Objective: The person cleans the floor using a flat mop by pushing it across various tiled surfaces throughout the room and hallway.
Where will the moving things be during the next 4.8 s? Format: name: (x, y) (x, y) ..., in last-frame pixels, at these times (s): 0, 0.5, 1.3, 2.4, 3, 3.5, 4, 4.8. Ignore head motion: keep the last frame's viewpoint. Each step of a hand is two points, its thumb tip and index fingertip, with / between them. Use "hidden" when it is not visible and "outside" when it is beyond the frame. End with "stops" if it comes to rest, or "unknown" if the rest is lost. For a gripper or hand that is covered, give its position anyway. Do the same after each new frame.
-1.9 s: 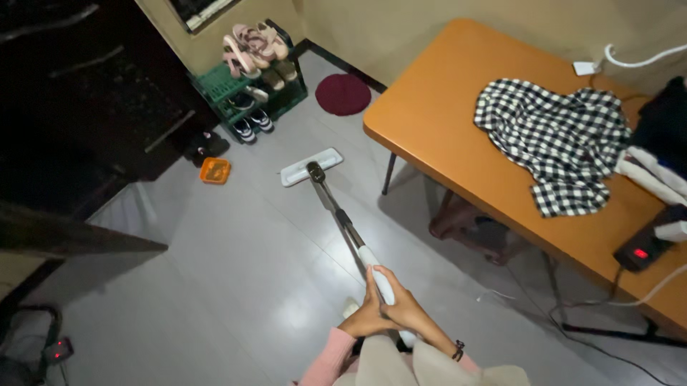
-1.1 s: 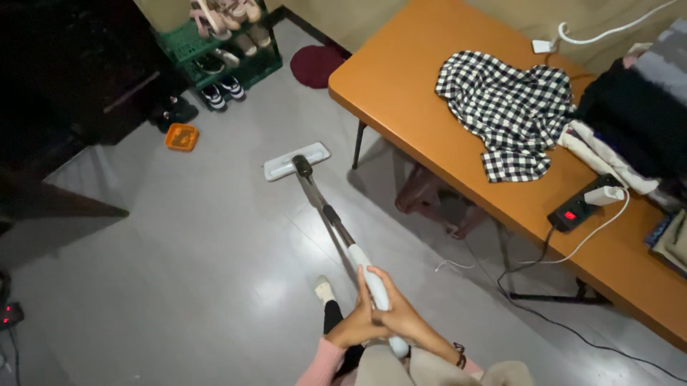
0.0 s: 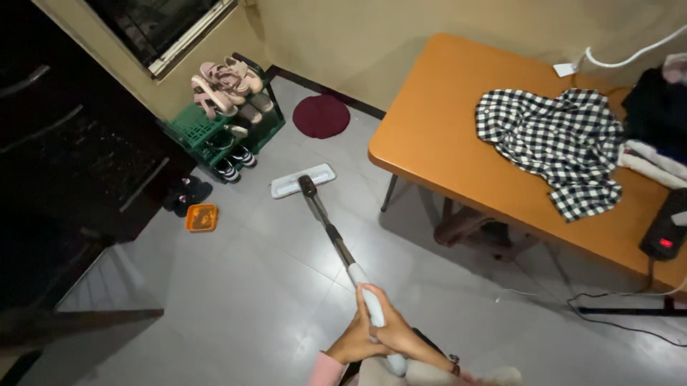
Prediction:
flat mop with white head and handle: (333, 233) (329, 187) (360, 157) (396, 236) (384, 258) (400, 285) (467, 294) (556, 332)
left hand: (394, 352)/(354, 285) (384, 293)/(347, 244) (419, 244)/(382, 199) (474, 361)/(421, 291) (476, 372)/(418, 311) outside/(442, 328) outside/(506, 337) outside/(617, 382)
right hand: (374, 329)/(365, 286) (365, 276)/(357, 238) (401, 231)/(392, 198) (447, 335)/(437, 292) (448, 357)/(432, 311) (479, 376)/(456, 330) (541, 381)/(511, 329) outside/(610, 355)

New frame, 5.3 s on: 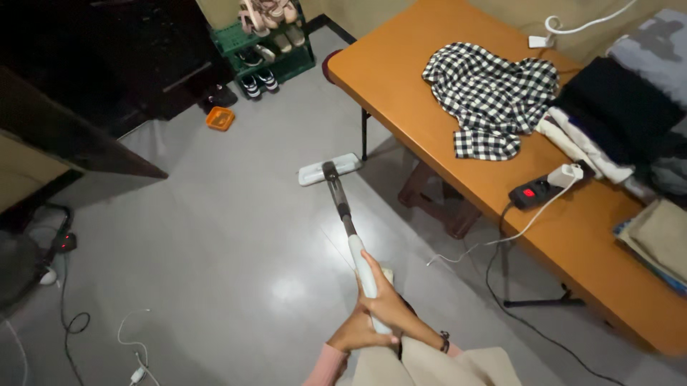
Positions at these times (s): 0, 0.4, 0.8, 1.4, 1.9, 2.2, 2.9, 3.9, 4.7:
flat mop with white head and handle: (346, 218) (316, 169) (307, 148) (307, 178) (334, 242) (350, 282) (310, 287) (256, 257) (236, 221)
left hand: (397, 341)/(367, 268) (359, 275)/(324, 224) (359, 243)/(322, 196) (373, 271)/(331, 231) (421, 357)/(366, 295) outside/(384, 331) (422, 385)/(354, 332) (355, 340)/(303, 298) (312, 292)/(312, 276)
right hand: (364, 301)/(363, 251) (334, 246)/(328, 203) (335, 223)/(336, 183) (346, 252)/(339, 209) (379, 330)/(368, 278) (406, 370)/(382, 319) (377, 366)/(357, 314) (321, 325)/(303, 281) (289, 279)/(275, 242)

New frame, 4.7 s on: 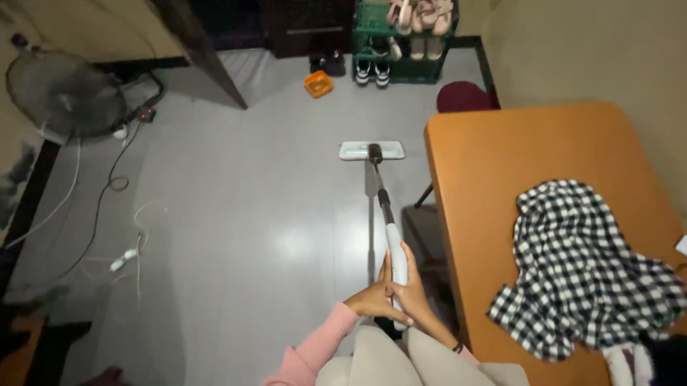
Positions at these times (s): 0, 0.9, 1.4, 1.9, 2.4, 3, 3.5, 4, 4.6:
flat mop with white head and handle: (384, 199) (388, 171) (384, 237) (409, 314) (420, 364) outside (416, 288) (394, 211) (424, 180)
left hand: (407, 323)/(410, 301) (404, 281)/(388, 220) outside/(388, 296) outside/(405, 377) outside outside outside/(406, 342) (387, 375)/(377, 267) (411, 320)/(414, 234)
right hand: (391, 288)/(401, 244) (389, 249)/(405, 213) (392, 337)/(409, 287) outside/(429, 369) outside outside outside/(431, 351) (380, 321)/(399, 269) (409, 275)/(434, 231)

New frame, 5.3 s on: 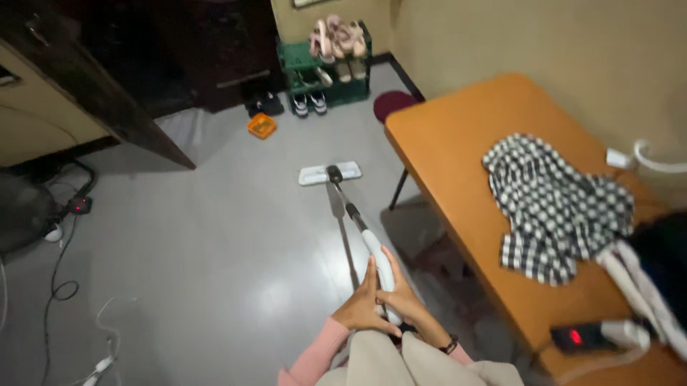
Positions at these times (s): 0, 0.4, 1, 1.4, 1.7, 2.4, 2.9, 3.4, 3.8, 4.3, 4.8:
flat mop with white head and handle: (353, 212) (345, 269) (343, 323) (347, 360) (339, 354) (317, 324) (327, 286) (336, 238) (326, 203) (310, 173) (308, 168)
left hand: (397, 336)/(369, 257) outside/(358, 321) outside/(351, 383) outside outside outside/(333, 375) outside/(339, 337) (371, 363)/(353, 280) (364, 319)/(344, 243) (318, 277)/(318, 213) (308, 272)/(313, 210)
right hand: (376, 296)/(382, 248) (360, 373)/(372, 318) outside/(368, 380) outside outside outside/(342, 372) outside/(349, 333) (356, 324)/(362, 274) (349, 282)/(351, 236) (315, 247)/(328, 208) (309, 241)/(322, 207)

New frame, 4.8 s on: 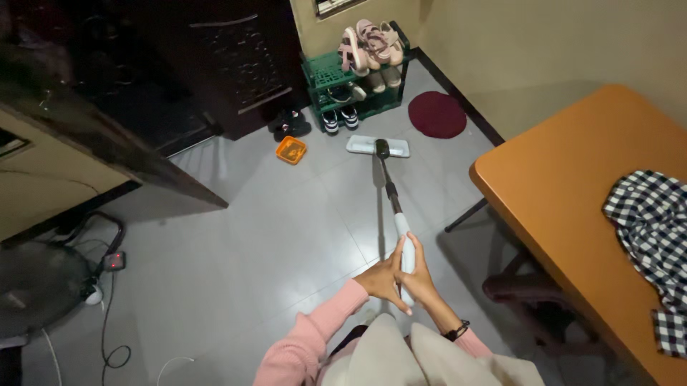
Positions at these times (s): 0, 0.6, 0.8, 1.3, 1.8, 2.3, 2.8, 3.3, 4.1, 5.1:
flat mop with white head and handle: (392, 191) (397, 245) (397, 269) (383, 306) (372, 334) (379, 335) (404, 314) (430, 286) (398, 236) (392, 189)
left hand: (407, 314)/(399, 237) outside/(406, 296) outside/(410, 325) outside/(401, 363) outside outside outside/(417, 377) outside/(433, 352) outside/(394, 294) (363, 318)/(382, 241)
right hand: (398, 274)/(409, 233) (407, 341)/(416, 292) (413, 373)/(420, 321) outside/(412, 359) outside outside outside/(432, 373) outside/(442, 350) (390, 339)/(407, 295) (364, 274)/(394, 235)

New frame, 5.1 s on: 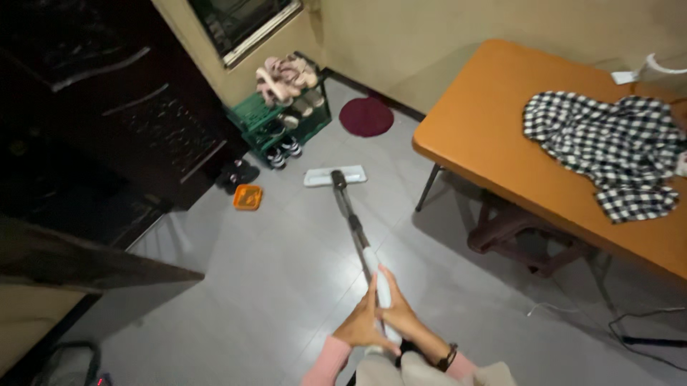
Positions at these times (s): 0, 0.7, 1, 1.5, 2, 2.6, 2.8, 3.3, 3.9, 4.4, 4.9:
flat mop with white head and handle: (355, 224) (391, 285) (393, 303) (410, 352) outside outside outside outside (401, 376) (344, 323) (315, 275)
left hand: (397, 352)/(373, 273) outside/(425, 334) outside/(437, 348) outside outside outside outside outside outside outside/(400, 357) (432, 357)/(369, 304)
right hand: (376, 311)/(380, 262) (449, 375)/(433, 321) outside/(444, 335) outside/(463, 376) outside outside outside outside outside (432, 384)/(405, 336) (393, 330)/(374, 289)

